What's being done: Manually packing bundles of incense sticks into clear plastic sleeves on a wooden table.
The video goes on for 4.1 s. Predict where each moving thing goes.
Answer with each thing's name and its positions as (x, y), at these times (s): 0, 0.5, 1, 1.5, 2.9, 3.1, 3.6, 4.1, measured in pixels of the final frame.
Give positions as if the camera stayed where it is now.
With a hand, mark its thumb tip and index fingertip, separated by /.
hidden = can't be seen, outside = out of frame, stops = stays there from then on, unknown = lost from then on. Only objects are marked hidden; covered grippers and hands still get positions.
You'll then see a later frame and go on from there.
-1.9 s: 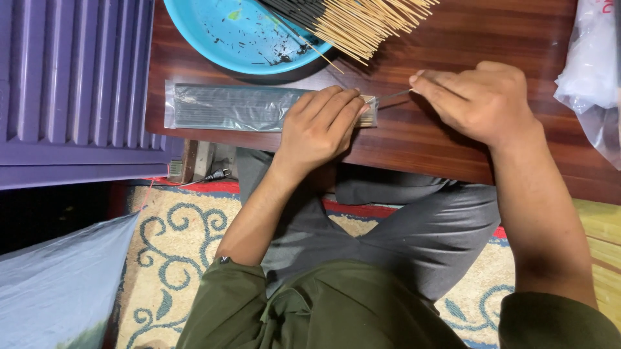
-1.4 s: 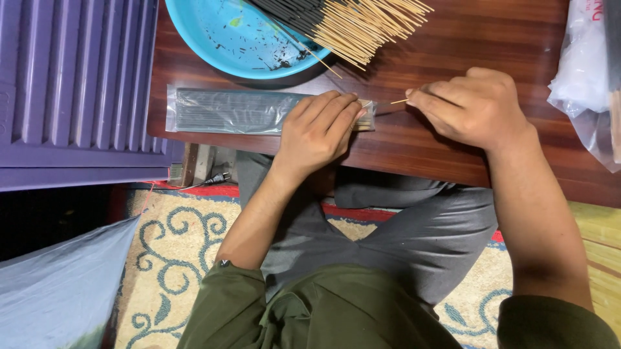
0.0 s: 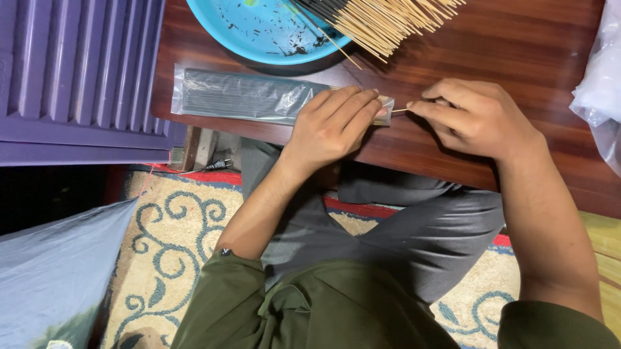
clear plastic sleeve of incense sticks: (282, 100) (287, 100) (285, 97) (280, 102) (284, 97) (285, 98) (291, 98) (318, 102)
left hand: (379, 106)/(377, 97) (379, 110)/(382, 100) (379, 107)/(381, 97) (375, 112)/(374, 100) (230, 102)/(225, 101) (230, 101)/(223, 103) (229, 101)/(227, 104) (251, 110)/(249, 112)
right hand: (424, 108)/(412, 104) (418, 112)/(405, 114) (406, 120)/(401, 116) (420, 117)/(413, 108) (414, 107)/(409, 102) (416, 107)/(410, 100) (419, 110)/(416, 102) (429, 100)/(433, 88)

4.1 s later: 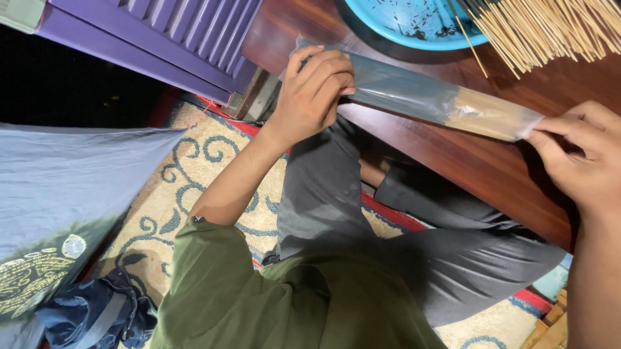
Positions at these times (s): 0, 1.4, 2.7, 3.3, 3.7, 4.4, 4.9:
black incense stick with bamboo handle: hidden hidden hidden hidden hidden outside (448, 59)
left hand: (351, 81)/(350, 82) (370, 86)/(368, 86) outside outside outside outside (450, 73)/(452, 75)
right hand: (526, 130)/(538, 119) (524, 137)/(531, 128) outside outside outside (487, 49)/(491, 46) (464, 151)/(465, 148)

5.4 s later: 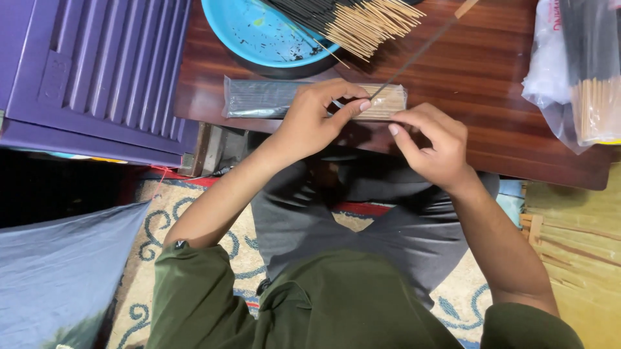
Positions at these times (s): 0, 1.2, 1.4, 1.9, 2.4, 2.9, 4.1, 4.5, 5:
clear plastic sleeve of incense sticks: (312, 100) (315, 106) (314, 110) (309, 112) (302, 110) (280, 104) (290, 105) (294, 104) (298, 106)
black incense stick with bamboo handle: (412, 60) (398, 86) (408, 77) (435, 71) (452, 70) (465, 50) (405, 88) (404, 88) (395, 93)
left hand: (364, 101)/(368, 96) (359, 111)/(352, 97) (350, 125)/(337, 105) (341, 121)/(335, 107) (326, 105)/(319, 102) (300, 93)/(298, 93) (310, 100)/(304, 94) (314, 102)/(308, 94) (318, 105)/(316, 97)
right hand: (393, 121)/(388, 115) (410, 79)/(405, 79) (429, 64)/(424, 64) (455, 61)/(448, 57) (469, 56)/(464, 55) (502, 50)/(498, 33) (414, 79)/(415, 83) (414, 81)/(409, 83) (400, 92)/(397, 92)

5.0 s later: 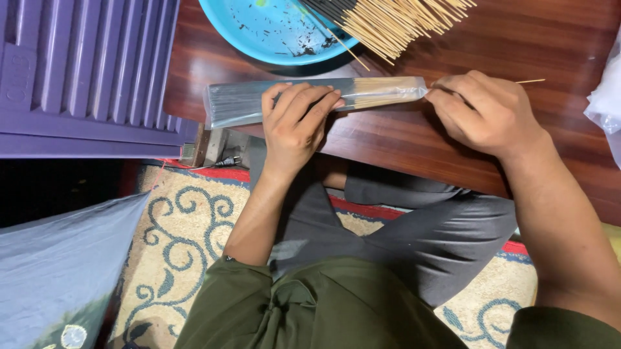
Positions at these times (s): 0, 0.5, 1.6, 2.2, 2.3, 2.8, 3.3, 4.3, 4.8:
right hand: (437, 88)/(434, 89) (436, 96)/(428, 96) (473, 73)/(473, 70) (442, 88)/(434, 91) (436, 91)/(429, 92) (437, 88)/(429, 93) (454, 78)/(443, 80) (439, 87)/(427, 89) (443, 83)/(436, 89)

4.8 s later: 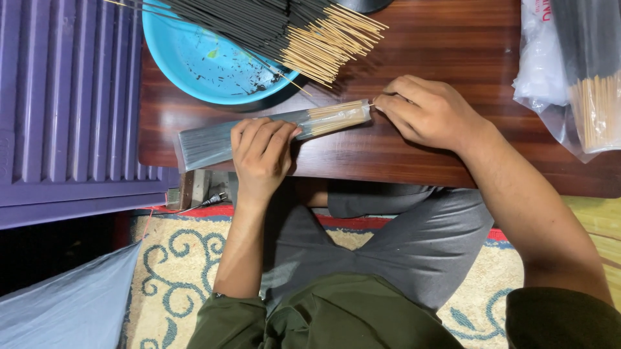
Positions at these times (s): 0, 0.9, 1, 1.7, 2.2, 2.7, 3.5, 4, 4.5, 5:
right hand: (382, 97)/(378, 102) (396, 99)/(393, 96) (402, 97)/(396, 95) (395, 105)/(388, 107) (380, 105)/(376, 110) (375, 108)/(369, 111) (375, 106)/(369, 114) (373, 108)/(371, 104) (378, 107)/(367, 111) (381, 104)/(363, 116)

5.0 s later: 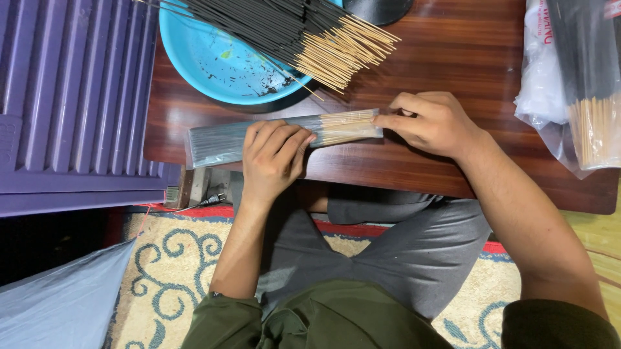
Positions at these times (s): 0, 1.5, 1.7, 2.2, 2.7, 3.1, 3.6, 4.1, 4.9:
black incense stick with bamboo handle: (258, 51) (258, 51) (258, 59) (257, 65) (253, 69) (256, 75) (264, 86) (256, 86) (286, 39)
left hand: (311, 132)/(310, 132) (331, 141)/(314, 90) (332, 142)/(317, 91) (331, 143)/(319, 97) (325, 142)/(325, 113) (319, 142)/(326, 130) (319, 149)/(322, 145) (318, 150)/(321, 144) (311, 142)/(320, 135)
right hand: (389, 110)/(371, 121) (383, 108)/(373, 92) (382, 110)/(372, 94) (383, 109)/(373, 93) (385, 108)/(372, 95) (385, 109)/(376, 101) (386, 106)/(376, 106) (386, 107)/(377, 107) (388, 107)/(380, 109)

